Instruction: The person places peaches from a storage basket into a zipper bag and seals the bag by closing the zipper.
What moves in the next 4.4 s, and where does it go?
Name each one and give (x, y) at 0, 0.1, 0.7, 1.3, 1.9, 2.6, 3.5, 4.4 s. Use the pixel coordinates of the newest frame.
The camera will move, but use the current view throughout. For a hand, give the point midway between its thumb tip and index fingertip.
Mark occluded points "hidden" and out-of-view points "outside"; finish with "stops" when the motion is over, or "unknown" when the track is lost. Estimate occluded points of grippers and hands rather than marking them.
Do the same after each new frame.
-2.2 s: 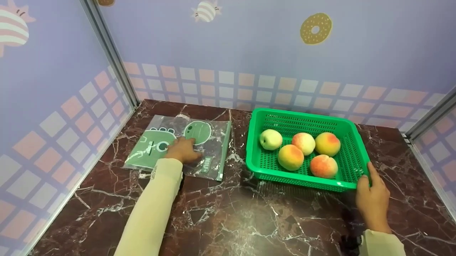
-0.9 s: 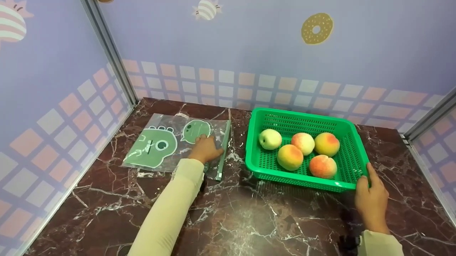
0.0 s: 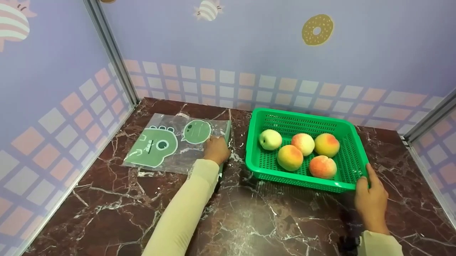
left hand: (223, 143) (223, 143) (221, 144) (218, 138) (217, 137) stops
right hand: (364, 166) (365, 166) (365, 166) (364, 166) (363, 165) (354, 160) (311, 149) (284, 147)

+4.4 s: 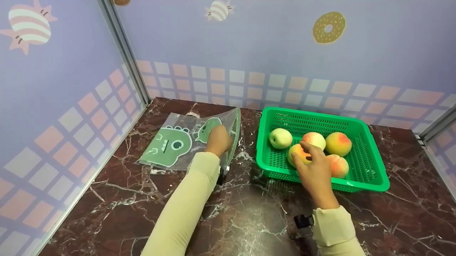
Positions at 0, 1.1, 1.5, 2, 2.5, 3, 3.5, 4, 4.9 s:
clear zipper bag with green cartoon print: (192, 142) (196, 142) (197, 141) (197, 141) (197, 141) (197, 141) (197, 141) (196, 142) (201, 132)
left hand: (225, 134) (226, 134) (227, 134) (226, 131) (226, 130) (226, 130) (225, 130) (223, 129) (209, 109)
right hand: (295, 145) (273, 141) (263, 138) (252, 137) (245, 136) (235, 140) (231, 140) (229, 139) (235, 140)

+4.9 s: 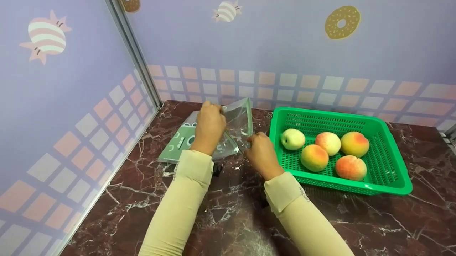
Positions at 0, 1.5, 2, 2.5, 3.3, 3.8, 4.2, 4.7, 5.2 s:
clear zipper bag with green cartoon print: (212, 135) (219, 131) (225, 132) (232, 134) (234, 138) stops
left hand: (219, 112) (202, 96) (218, 101) (229, 103) (235, 106) (238, 107) (240, 108) stops
right hand: (245, 142) (255, 134) (257, 132) (263, 131) (267, 133) (269, 133) (279, 132) (288, 133) (295, 139)

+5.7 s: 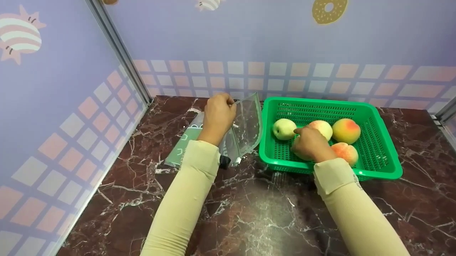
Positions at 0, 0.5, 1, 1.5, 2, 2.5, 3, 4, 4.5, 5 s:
yellow peach with orange blush: (302, 147) (304, 147) (304, 147) (298, 142) (293, 134) (284, 133) (274, 132) (252, 130) hidden hidden
left hand: (232, 103) (232, 103) (232, 104) (232, 104) (233, 104) (234, 105) stops
right hand: (292, 136) (296, 139) (294, 140) (291, 136) (286, 128) (278, 122) (269, 119) (258, 112) (267, 111) (272, 113)

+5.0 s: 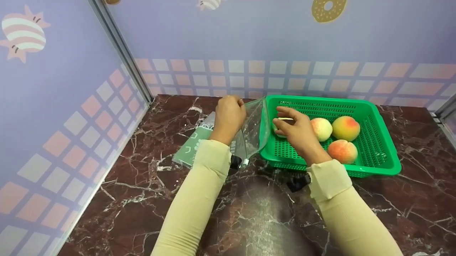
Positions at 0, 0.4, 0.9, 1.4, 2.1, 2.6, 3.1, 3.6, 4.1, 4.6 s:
right hand: (272, 111) (275, 111) (281, 114) (288, 116) (300, 119) (309, 120) (317, 120) (324, 124) (326, 132) (327, 139)

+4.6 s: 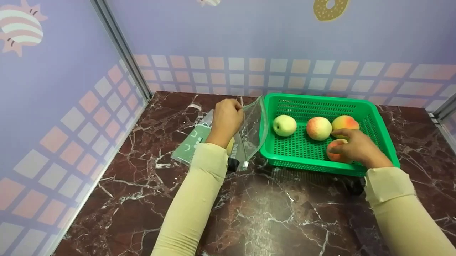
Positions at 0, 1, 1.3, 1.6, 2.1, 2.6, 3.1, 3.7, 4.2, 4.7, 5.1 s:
reddish-orange peach: (341, 151) (339, 150) (339, 151) (339, 150) (336, 145) (333, 140) (326, 137) (313, 132) (304, 133) (294, 134) (282, 135)
right hand: (327, 138) (328, 147) (328, 147) (329, 147) (327, 141) (325, 134) (317, 130) (306, 126) (296, 126) (287, 127) (277, 127)

